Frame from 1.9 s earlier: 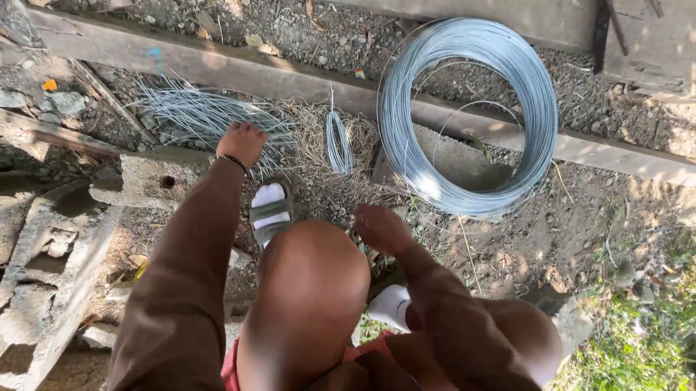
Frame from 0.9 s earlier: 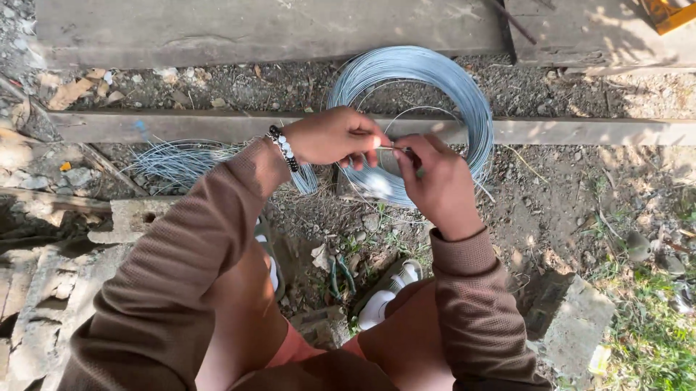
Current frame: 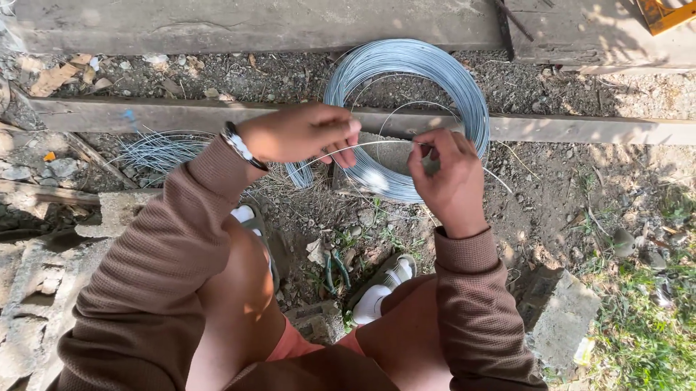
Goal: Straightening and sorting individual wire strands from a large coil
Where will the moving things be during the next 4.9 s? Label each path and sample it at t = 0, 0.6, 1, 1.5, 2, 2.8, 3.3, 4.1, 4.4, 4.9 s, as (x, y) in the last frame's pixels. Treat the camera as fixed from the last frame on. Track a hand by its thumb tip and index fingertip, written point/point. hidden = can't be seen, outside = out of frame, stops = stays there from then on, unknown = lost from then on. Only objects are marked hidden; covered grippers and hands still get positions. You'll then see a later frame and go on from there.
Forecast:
short silver wire strand: (398, 141) (389, 152) (397, 150) (400, 134) (400, 133) (402, 123) (404, 120) (395, 111) (391, 118) (380, 129)
left hand: (351, 122)/(355, 144) (372, 149)/(365, 162) (378, 150)/(374, 167) (386, 136)/(392, 149) (389, 133)/(391, 150) (390, 115)/(392, 139) (392, 112)/(394, 138) (383, 90)/(404, 117) (386, 87)/(392, 118) (379, 84)/(386, 113)
right hand: (418, 147)/(419, 145) (401, 153)/(404, 154) (402, 151)/(407, 152) (406, 141)/(412, 140) (406, 138)/(406, 137) (406, 134)/(387, 140) (413, 129)/(395, 139) (405, 133)/(392, 143) (397, 134)/(383, 146) (386, 145)/(338, 159)

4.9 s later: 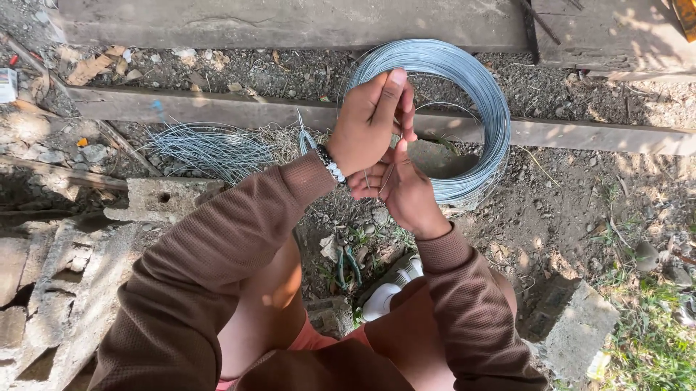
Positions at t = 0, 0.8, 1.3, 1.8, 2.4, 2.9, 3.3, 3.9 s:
short silver wire strand: (400, 125) (400, 104) (388, 93) (390, 104) (384, 116) (407, 99) (402, 96) (364, 101)
left hand: (401, 79)/(407, 109) (391, 72)/(422, 105) (381, 66)/(385, 120) (380, 74)/(413, 121) (383, 72)/(384, 127) (397, 85)/(401, 117) (389, 83)/(396, 118) (351, 109)/(361, 121)
right hand: (405, 142)/(357, 155) (402, 144)/(364, 167) (389, 149)/(386, 173) (391, 154)/(376, 165) (375, 156)/(360, 172) (397, 145)/(382, 166) (398, 144)/(382, 162) (372, 155)/(362, 153)

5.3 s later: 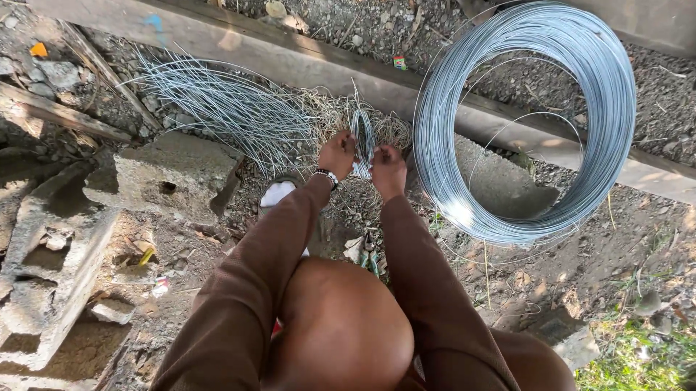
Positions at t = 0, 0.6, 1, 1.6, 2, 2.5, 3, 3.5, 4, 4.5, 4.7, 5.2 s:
short silver wire strand: hidden hidden hidden (476, 212) outside outside outside outside outside outside outside outside
left hand: (355, 137)/(358, 140) (274, 122)/(269, 110) (264, 105)/(270, 99) (452, 209)/(447, 211) (670, 331)/(663, 302) outside outside/(694, 304) outside/(678, 349) outside outside outside outside
right hand: (380, 150)/(375, 150) (361, 219)/(359, 218) (356, 213)/(358, 210) (532, 307)/(570, 272) outside outside outside outside outside outside outside outside

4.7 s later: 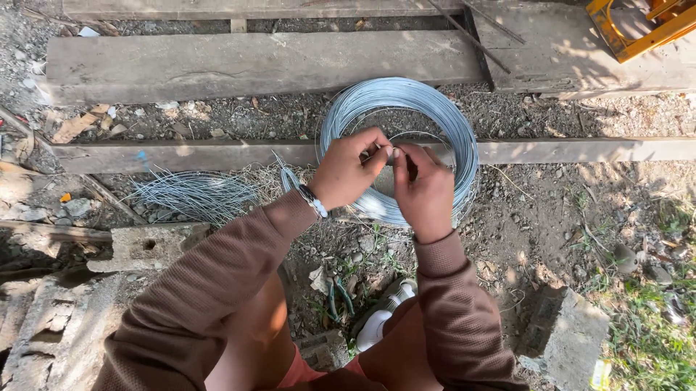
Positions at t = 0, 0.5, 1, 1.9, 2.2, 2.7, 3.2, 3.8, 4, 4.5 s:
short silver wire strand: (394, 149) (392, 139) (396, 143) (378, 120) (376, 121) (364, 127) (358, 133) (351, 159) (358, 131) (374, 126)
left hand: (385, 150)/(388, 152) (380, 136)/(387, 152) (385, 141)/(391, 158) (365, 104)/(370, 124) (367, 111)/(373, 122) (351, 102)/(371, 146) (345, 99)/(362, 145) (346, 99)/(354, 153) (335, 91)/(371, 132) (357, 111)/(355, 144)
right hand: (398, 152)/(391, 150) (404, 148)/(389, 156) (403, 145)/(390, 163) (387, 146)/(373, 157) (386, 143)/(373, 155) (370, 153)/(360, 168) (365, 161)/(351, 178) (350, 168)/(342, 186) (362, 162)/(350, 179) (379, 157)/(369, 172)

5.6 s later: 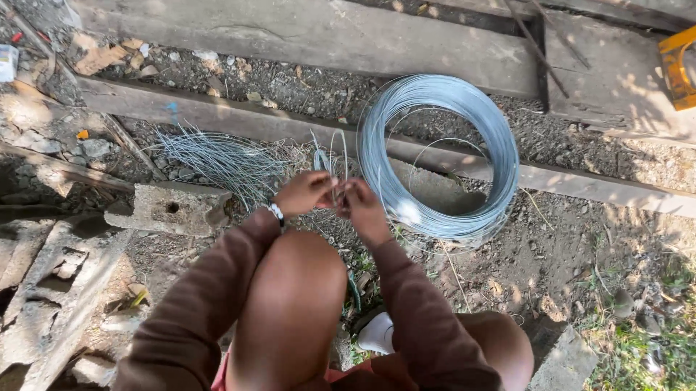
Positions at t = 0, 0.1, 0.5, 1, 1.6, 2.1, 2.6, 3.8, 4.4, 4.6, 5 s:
short silver wire strand: (338, 152) (329, 167) (326, 185) hidden hidden hidden hidden hidden hidden hidden hidden
short silver wire strand: hidden hidden hidden hidden hidden hidden hidden (433, 156) (457, 148) (455, 144) (454, 154)
left hand: (332, 183)/(332, 192) (321, 194)/(322, 197) (321, 182)/(324, 189) (321, 202)/(315, 210) (257, 185)/(256, 184) (257, 191)/(256, 183) (253, 175)/(250, 180) (430, 138)/(427, 152) (436, 91)/(440, 126) (428, 99)/(427, 118) (442, 156)/(444, 159)
right hand: (349, 184)/(339, 186) (335, 194)/(327, 196) (335, 188)/(330, 185) (339, 200)/(343, 196) (333, 241)/(335, 243) (342, 251)/(343, 243) (336, 244)/(337, 248) (449, 161)/(451, 160) (479, 155)/(479, 152) (483, 156)/(484, 154) (466, 160)/(462, 155)

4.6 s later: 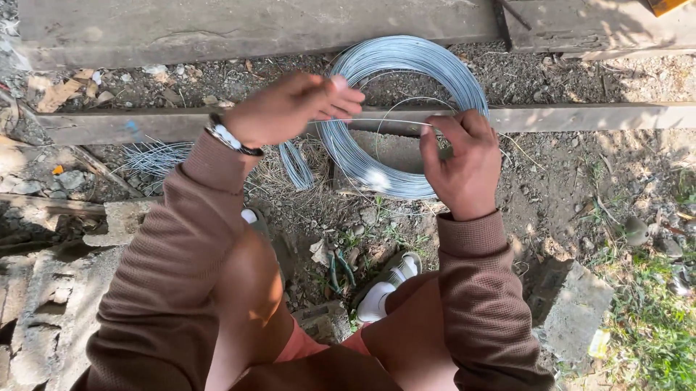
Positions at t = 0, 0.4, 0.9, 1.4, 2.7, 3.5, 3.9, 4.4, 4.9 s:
short silver wire strand: (397, 121) (396, 132) (399, 136) (405, 112) (376, 93) (366, 90) (368, 98) (349, 102) (348, 100)
left hand: (339, 81)/(358, 99) (379, 137)/(385, 139) (387, 134)/(387, 144) (381, 108)/(386, 118) (362, 65)/(386, 103) (343, 46)/(381, 98) (353, 57)/(373, 118) (326, 49)/(351, 100) (322, 40)/(350, 95)
right hand: (427, 128)/(429, 125) (412, 135)/(408, 130) (404, 141)/(401, 138) (430, 130)/(413, 133) (393, 125)/(382, 134) (376, 127)/(365, 138) (369, 133)/(359, 151) (362, 141)/(354, 158) (356, 149)/(347, 158)

